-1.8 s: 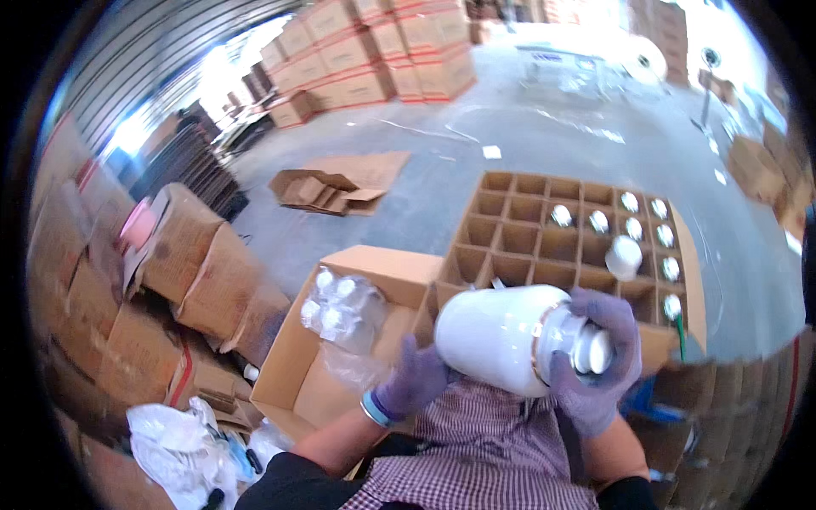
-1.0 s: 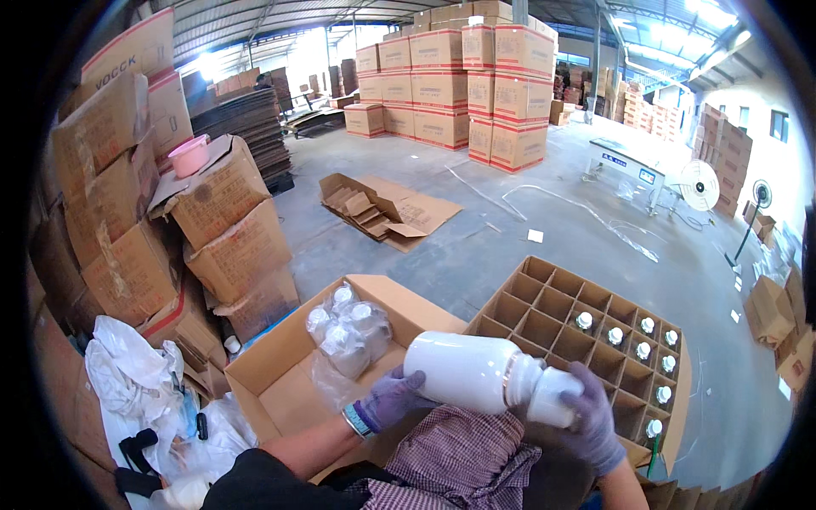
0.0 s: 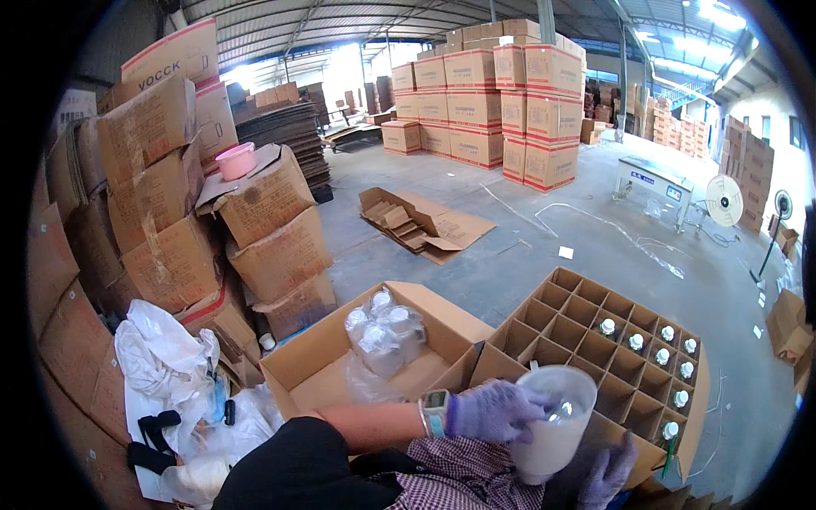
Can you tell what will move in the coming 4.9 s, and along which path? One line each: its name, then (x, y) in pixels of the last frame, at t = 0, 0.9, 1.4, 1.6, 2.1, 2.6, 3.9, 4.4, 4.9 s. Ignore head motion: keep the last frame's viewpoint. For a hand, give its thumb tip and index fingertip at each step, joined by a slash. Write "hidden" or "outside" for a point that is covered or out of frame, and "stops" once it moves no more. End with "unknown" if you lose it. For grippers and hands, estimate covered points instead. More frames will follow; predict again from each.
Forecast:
white thermos jug: (551, 423) (553, 453) (545, 454) (550, 457) (552, 450) stops
white cup-shaped cap: (533, 476) (510, 476) (509, 473) (519, 469) hidden hidden hidden hidden hidden
round white thermos base with black center: hidden (542, 366) (542, 366) (542, 366) (544, 381) (571, 328) (614, 364) (610, 356) (587, 405)
left hand: (522, 439)/(529, 428) (259, 154)/(261, 151) (248, 158)/(245, 153) (300, 166)/(299, 154) (529, 381)/(533, 377) (568, 333)/(577, 319) (606, 398)/(624, 350) (613, 399)/(617, 335) (578, 414)/(591, 403)
right hand: (601, 453)/(623, 436) (590, 445)/(585, 435) (583, 456)/(581, 442) (587, 460)/(584, 442) (603, 437)/(590, 434) (607, 433)/(604, 423) (613, 372)/(629, 350) (600, 374)/(630, 347) (619, 411)/(610, 403)

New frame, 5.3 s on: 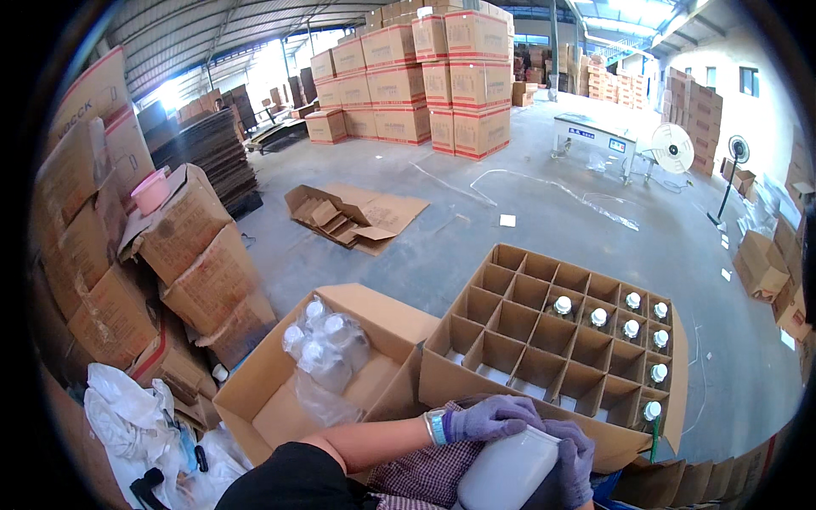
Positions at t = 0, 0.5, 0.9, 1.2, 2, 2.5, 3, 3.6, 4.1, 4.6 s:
white thermos jug: (507, 472) (501, 482) (504, 471) (512, 481) (521, 490) (517, 484) (516, 491) (494, 497) (499, 469) (498, 493)
round white thermos base with black center: (535, 430) (529, 437) (535, 428) (548, 440) (561, 450) hidden hidden (516, 456) (523, 434) (519, 465)
green hand tool: (654, 436) (654, 436) (654, 436) (654, 436) (654, 436) (654, 436) (654, 436) (654, 436) (654, 435) (667, 451)
left hand: (524, 429)/(540, 430) (554, 463)/(563, 442) (518, 417)/(531, 422) (534, 463)/(554, 438) (512, 486)/(522, 450) outside/(523, 462) (495, 499)/(523, 461) (466, 505)/(483, 459) (462, 472)/(471, 449) (462, 479)/(488, 457)
right hand: (563, 440)/(547, 432) (550, 425)/(531, 426) (547, 458)/(553, 437) (563, 438)/(547, 433) (536, 475)/(529, 446) (540, 474)/(537, 449) (520, 501)/(528, 452) (522, 470)/(532, 430) (648, 429)/(657, 430) (649, 451)/(649, 440)

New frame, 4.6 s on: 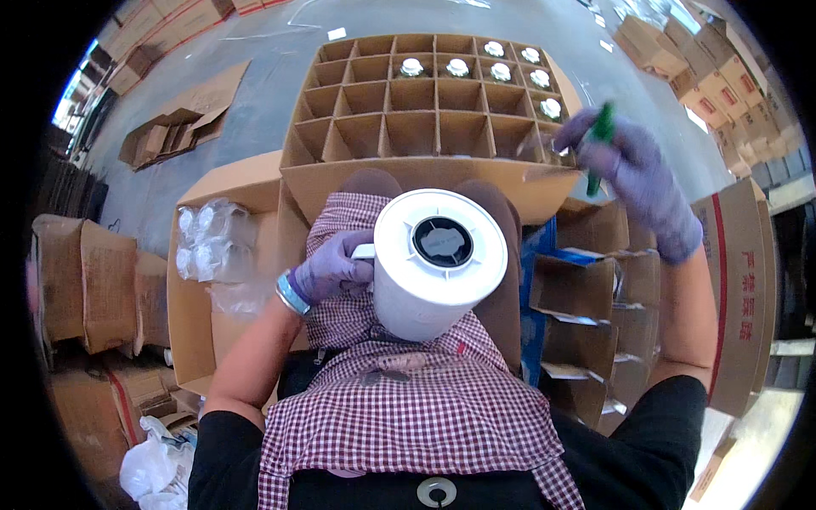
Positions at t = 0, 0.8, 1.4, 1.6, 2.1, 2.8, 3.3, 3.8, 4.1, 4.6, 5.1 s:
white thermos jug: (428, 274) (449, 252) (429, 236) (429, 236) (429, 236) (429, 236) (429, 236) (429, 236) (449, 224) (526, 181) (627, 217)
white cup-shaped cap: hidden hidden (411, 309) (411, 309) (411, 309) (411, 309) (412, 313) (413, 316) (414, 318) (548, 267) (656, 261)
round white thermos base with black center: (441, 242) (482, 215) (481, 211) (481, 210) hidden hidden hidden hidden hidden hidden hidden
green hand tool: (598, 143) (504, 168) (571, 164) (554, 161) stops
clear plastic bag: (214, 261) (214, 261) (214, 261) (206, 275) (168, 112) (371, 36) (385, 88) (418, 168) (443, 199) (591, 195) (642, 218)
left hand: (377, 275)/(395, 240) (425, 320)/(405, 242) (249, 244)/(243, 241) (216, 265)/(213, 265) (67, 149)/(133, 66) (374, 75)/(307, 43) (336, 109)/(337, 95) (404, 213)/(381, 195) (435, 285)/(413, 265) (517, 262)/(510, 242) (399, 237)/(409, 219)
right hand: (573, 152)/(566, 144) (503, 178)/(510, 174) (574, 169)/(580, 159) (574, 159)/(583, 149) (479, 97)/(459, 76) (410, 60)/(410, 49) (460, 69)/(431, 67) (489, 210)/(489, 198) (463, 310)/(461, 301) (515, 273)/(587, 247) (635, 246)/(658, 256)

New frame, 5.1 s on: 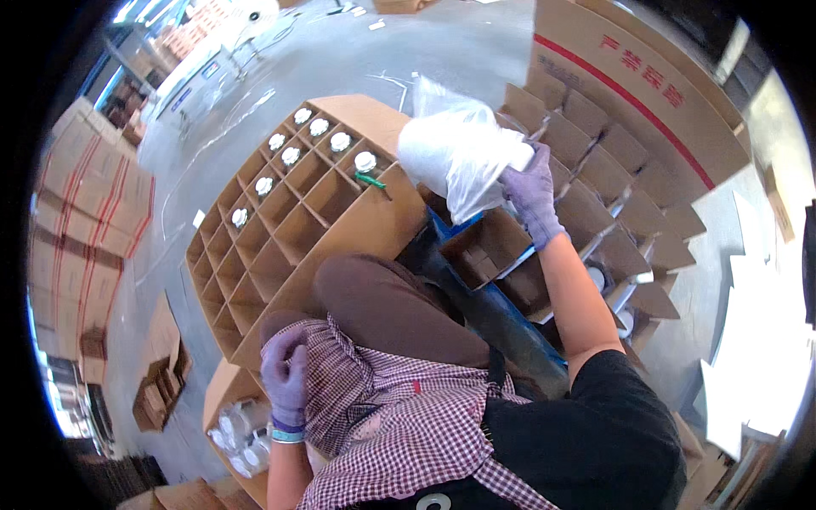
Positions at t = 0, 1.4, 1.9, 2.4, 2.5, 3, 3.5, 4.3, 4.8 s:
white thermos jug: (459, 153) (448, 209) stops
white cup-shaped cap: (516, 156) (451, 204) stops
white thermos jug: (255, 454) (262, 445) (271, 450) (279, 449) (273, 451) (181, 461) (295, 338) (205, 369) (227, 361)
white cup-shaped cap: hidden (253, 455) (262, 471) (270, 463) (263, 464) (221, 449) (387, 299) (297, 199) (297, 199)
round white thermos base with black center: hidden hidden hidden hidden hidden hidden hidden (184, 406) (223, 388)
left hand: (304, 352)/(300, 336) (257, 450)/(240, 459) (266, 466)/(250, 477) (278, 456)/(259, 465) (271, 458)/(250, 466) (260, 462)/(197, 409) (303, 387)/(280, 370) (202, 421)/(197, 406) (228, 394)/(232, 377)
right hand: (484, 167)/(520, 146) (461, 174)/(467, 160) (456, 187)/(453, 167) (430, 201)/(422, 183) (402, 201)/(392, 182) (278, 471)/(199, 406) (387, 308)/(388, 271) (255, 322)/(245, 304) (298, 334)/(300, 278)

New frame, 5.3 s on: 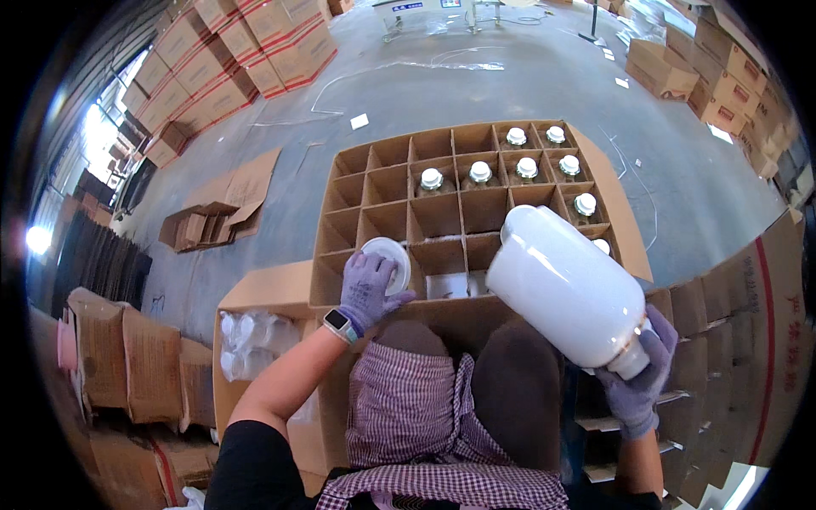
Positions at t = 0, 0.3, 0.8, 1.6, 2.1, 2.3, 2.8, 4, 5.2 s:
white thermos jug: (567, 291) (582, 291) (603, 304) (455, 433) (372, 453) (383, 476) (358, 504) (319, 349) (473, 396)
white cup-shaped cap: (518, 221) (518, 221) (518, 221) (518, 221) (518, 221) (518, 221) (518, 221) (413, 340) hidden
round white thermos base with black center: (384, 265) (393, 286) stops
silver glass liner with white stopper: (431, 181) (430, 183) (383, 188) (420, 341) (446, 437) (415, 443) (380, 476) hidden (471, 366)
left hand: (406, 283)/(396, 253) (439, 193)/(422, 176) (374, 220)/(355, 147) (390, 449)/(379, 426) (376, 401)/(362, 354) (389, 426)/(379, 362) (348, 434)/(330, 371) (284, 385)/(299, 352) (299, 280)/(289, 267)
right hand: (590, 370)/(643, 330) (601, 369)/(657, 325) (665, 378)/(690, 321) (517, 389)/(516, 369) outside/(427, 477) outside/(414, 480) outside (448, 351)/(422, 299) (510, 367)/(509, 351)

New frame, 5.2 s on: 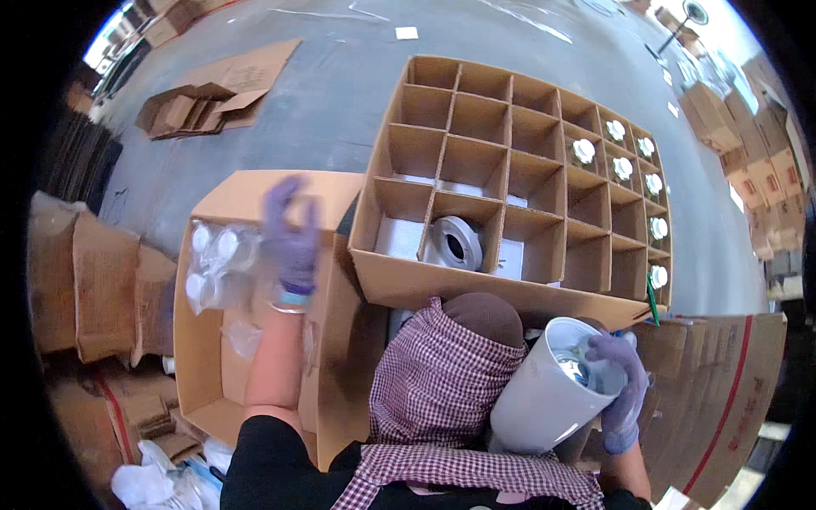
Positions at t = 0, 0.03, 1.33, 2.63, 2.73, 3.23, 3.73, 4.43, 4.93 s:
green hand tool: (651, 300) (651, 300) (651, 300) (651, 300) (651, 300) (651, 300) (651, 300) (651, 300) (634, 267)
white thermos jug: (551, 393) (549, 388) outside outside outside (638, 469) (627, 451) (567, 459) (569, 447)
white cup-shaped cap: hidden hidden (529, 467) (529, 467) (529, 467) (556, 487) outside hidden hidden
round white thermos base with black center: (455, 244) (455, 244) (618, 403) (698, 375) (666, 357) (624, 388) (650, 413) (601, 414) (588, 401)
left hand: (316, 205)/(306, 186) (356, 217)/(354, 196) (616, 478)/(649, 392) (619, 388)/(640, 314) (599, 361)/(597, 286) (554, 366)/(548, 337) (465, 272)/(463, 260) (520, 454)/(511, 391) (519, 449)/(515, 381)
right hand: (631, 381)/(598, 352) (630, 376)/(596, 348) (608, 415)/(630, 363) (655, 260)/(619, 250) (641, 268)/(618, 247) (592, 338)/(561, 334) (623, 477)/(605, 457) (567, 412)/(563, 372) (632, 267)/(640, 259)

